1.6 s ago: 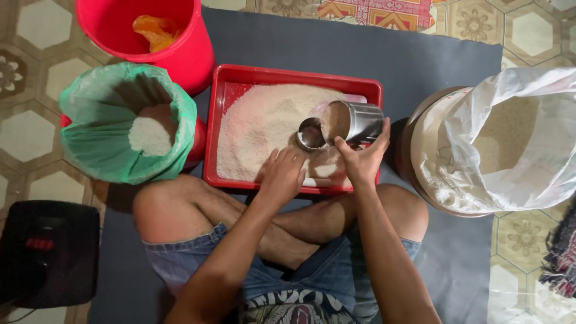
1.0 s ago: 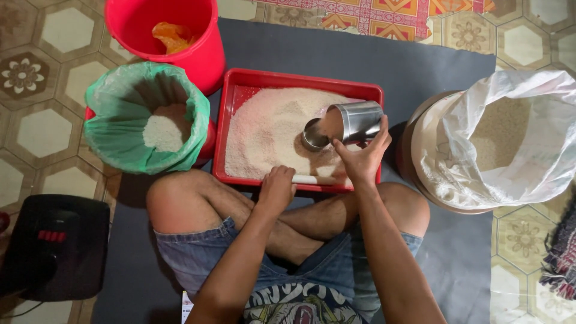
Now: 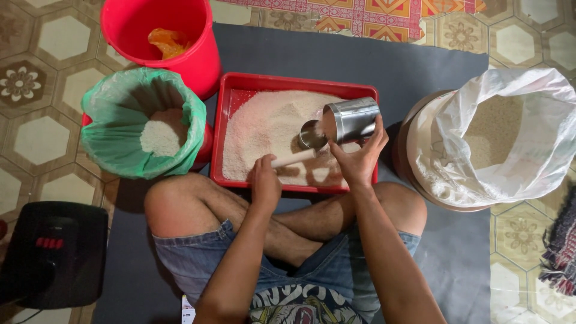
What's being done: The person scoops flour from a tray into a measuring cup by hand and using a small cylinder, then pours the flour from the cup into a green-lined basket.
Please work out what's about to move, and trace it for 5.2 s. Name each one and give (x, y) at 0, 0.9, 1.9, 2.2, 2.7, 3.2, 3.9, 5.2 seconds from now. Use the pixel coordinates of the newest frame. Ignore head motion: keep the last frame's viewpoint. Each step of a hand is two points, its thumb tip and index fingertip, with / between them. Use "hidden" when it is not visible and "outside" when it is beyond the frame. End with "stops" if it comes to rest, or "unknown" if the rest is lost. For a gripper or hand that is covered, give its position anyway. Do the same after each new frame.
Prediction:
large steel cup: (352, 120) (354, 118) (354, 117) (354, 116) (353, 117) (344, 119) (358, 144) (349, 119)
short white pipe: (290, 160) (276, 147) (273, 144) (274, 145) (274, 145) (275, 146) (270, 143) (266, 140)
left hand: (273, 173)/(275, 158) (273, 163)/(266, 151) (271, 165)/(266, 150) (271, 164)/(266, 149) (270, 165)/(267, 150) (271, 165)/(268, 150) (268, 166)/(260, 150) (276, 161)/(273, 153)
right hand: (331, 145)/(382, 114) (333, 144)/(382, 113) (330, 144)/(381, 113) (331, 144)/(381, 113) (329, 145)/(378, 114) (328, 147)/(365, 117) (333, 154)/(372, 133) (332, 144)/(367, 102)

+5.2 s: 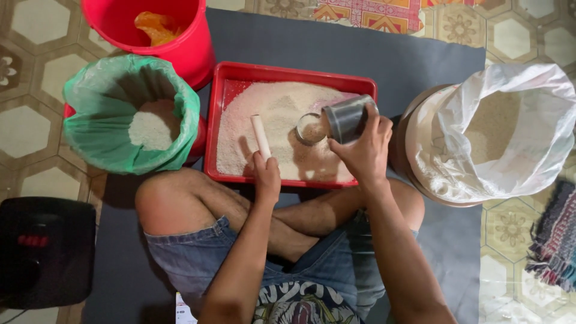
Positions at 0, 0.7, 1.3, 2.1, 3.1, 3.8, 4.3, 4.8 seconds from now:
large steel cup: (349, 119) (367, 116) (373, 118) (375, 118) (349, 131) (352, 127) stops
small steel measuring cup: (311, 129) (311, 129) (311, 129) (311, 129) (290, 115) (134, 108) (127, 105) (127, 104)
short white pipe: (261, 139) (304, 140) (310, 111) (304, 163) (296, 160) stops
left hand: (272, 160)/(268, 152) (301, 162)/(296, 149) (298, 124)/(299, 112) (292, 168)/(301, 159) (308, 129)/(272, 98) (113, 101)/(87, 100) (96, 96)/(105, 92) (95, 97)/(106, 91)
right hand: (331, 145)/(369, 103) (341, 142)/(391, 114) (349, 140)/(400, 116) (351, 142)/(404, 119) (335, 142)/(374, 127) (343, 136)/(379, 123) stops

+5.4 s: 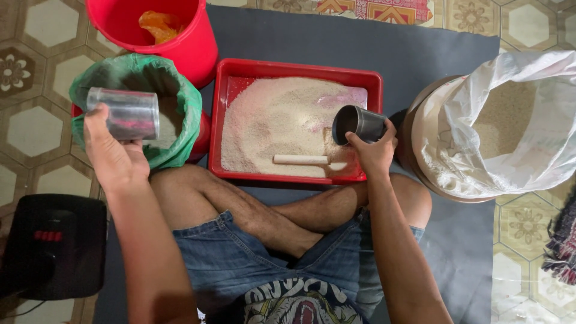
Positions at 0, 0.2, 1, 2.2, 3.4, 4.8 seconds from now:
large steel cup: (358, 126) (359, 126) (357, 103) (348, 124) (368, 121) (355, 120)
small steel measuring cup: (124, 113) (128, 108) (258, 140) (248, 145) (312, 128) (317, 136)
left hand: (101, 108)/(101, 102) (103, 104)/(103, 94) (255, 129)/(243, 135) (267, 154)/(229, 142) (313, 146)/(315, 146) (288, 171)/(290, 156)
right hand: (349, 135)/(386, 120) (350, 135)/(387, 121) (339, 119)/(377, 89) (333, 140)/(367, 111) (357, 135)/(400, 125) (334, 146)/(383, 116)

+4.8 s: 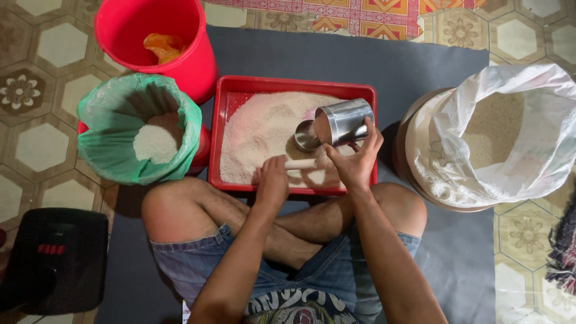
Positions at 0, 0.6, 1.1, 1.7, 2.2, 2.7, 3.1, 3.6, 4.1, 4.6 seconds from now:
large steel cup: (345, 122) (345, 123) (345, 123) (344, 121) (343, 121) (342, 121) (341, 121) (339, 122) (334, 121) (353, 149)
short white pipe: (293, 165) (270, 154) (258, 152) (260, 152) (259, 152) (260, 152) (260, 152) (260, 153) (261, 153) (256, 148)
left hand: (283, 173)/(286, 159) (272, 166)/(262, 155) (266, 166)/(261, 156) (266, 166)/(261, 157) (266, 166)/(262, 157) (265, 166)/(260, 155) (266, 167)/(261, 156) (265, 167)/(261, 156) (265, 167)/(258, 156) (257, 165)/(250, 155)
right hand: (326, 147)/(370, 117) (326, 148)/(369, 119) (326, 150)/(369, 120) (324, 151)/(366, 119) (323, 151)/(364, 119) (322, 150)/(362, 120) (321, 151)/(361, 121) (322, 150)/(360, 121) (325, 149)/(347, 125) (333, 162)/(370, 139)

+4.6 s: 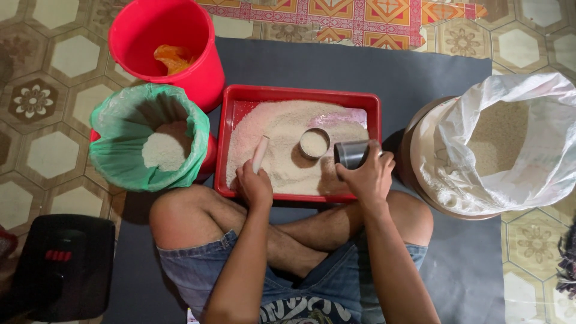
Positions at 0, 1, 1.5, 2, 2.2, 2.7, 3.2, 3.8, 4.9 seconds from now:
large steel cup: (355, 155) (346, 164) (347, 164) (358, 144) (357, 139) (340, 131) (372, 127) (373, 127) (377, 126)
short white pipe: (259, 155) (258, 166) (258, 166) (259, 167) (262, 166) (278, 161) (307, 165) (315, 154) (318, 156)
left hand: (260, 171)/(252, 161) (309, 161)/(305, 168) (321, 165)/(321, 159) (260, 183)/(250, 177) (252, 181)/(251, 178) (277, 181)/(270, 172) (299, 184)/(295, 171) (318, 176)/(309, 171) (305, 173)/(303, 161)
right hand: (334, 168)/(371, 145) (326, 173)/(361, 161) (335, 168)/(367, 156) (345, 156)/(386, 140) (337, 158)/(383, 137) (323, 159)/(355, 136) (342, 152)/(390, 134) (345, 150)/(393, 133) (352, 145)/(402, 130)

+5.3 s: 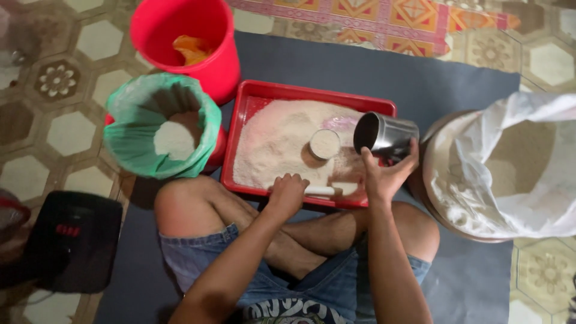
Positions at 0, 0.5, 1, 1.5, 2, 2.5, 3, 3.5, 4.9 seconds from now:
large steel cup: (385, 136) (367, 146) (370, 146) (370, 143) (366, 144) (364, 144) (366, 145) stops
small steel measuring cup: (325, 145) (316, 147) (300, 139) (163, 108) (145, 117) (141, 120) (144, 120) (144, 120) (254, 138)
short white pipe: (312, 190) (307, 180) stops
left hand: (306, 194)/(305, 186) (325, 165)/(303, 132) (316, 153)/(287, 121) (181, 109)/(129, 93) (136, 112)/(117, 113) (118, 113)/(116, 112) (118, 119)/(114, 113) (129, 110)/(104, 107) (254, 127)/(238, 127)
right hand: (365, 151)/(417, 140) (361, 151)/(396, 154) (365, 150)/(399, 154) (364, 148)/(401, 150) (360, 150)/(398, 150) (361, 149)/(397, 150) (363, 149)/(399, 150) (362, 150)/(399, 150) (358, 148)/(398, 145)

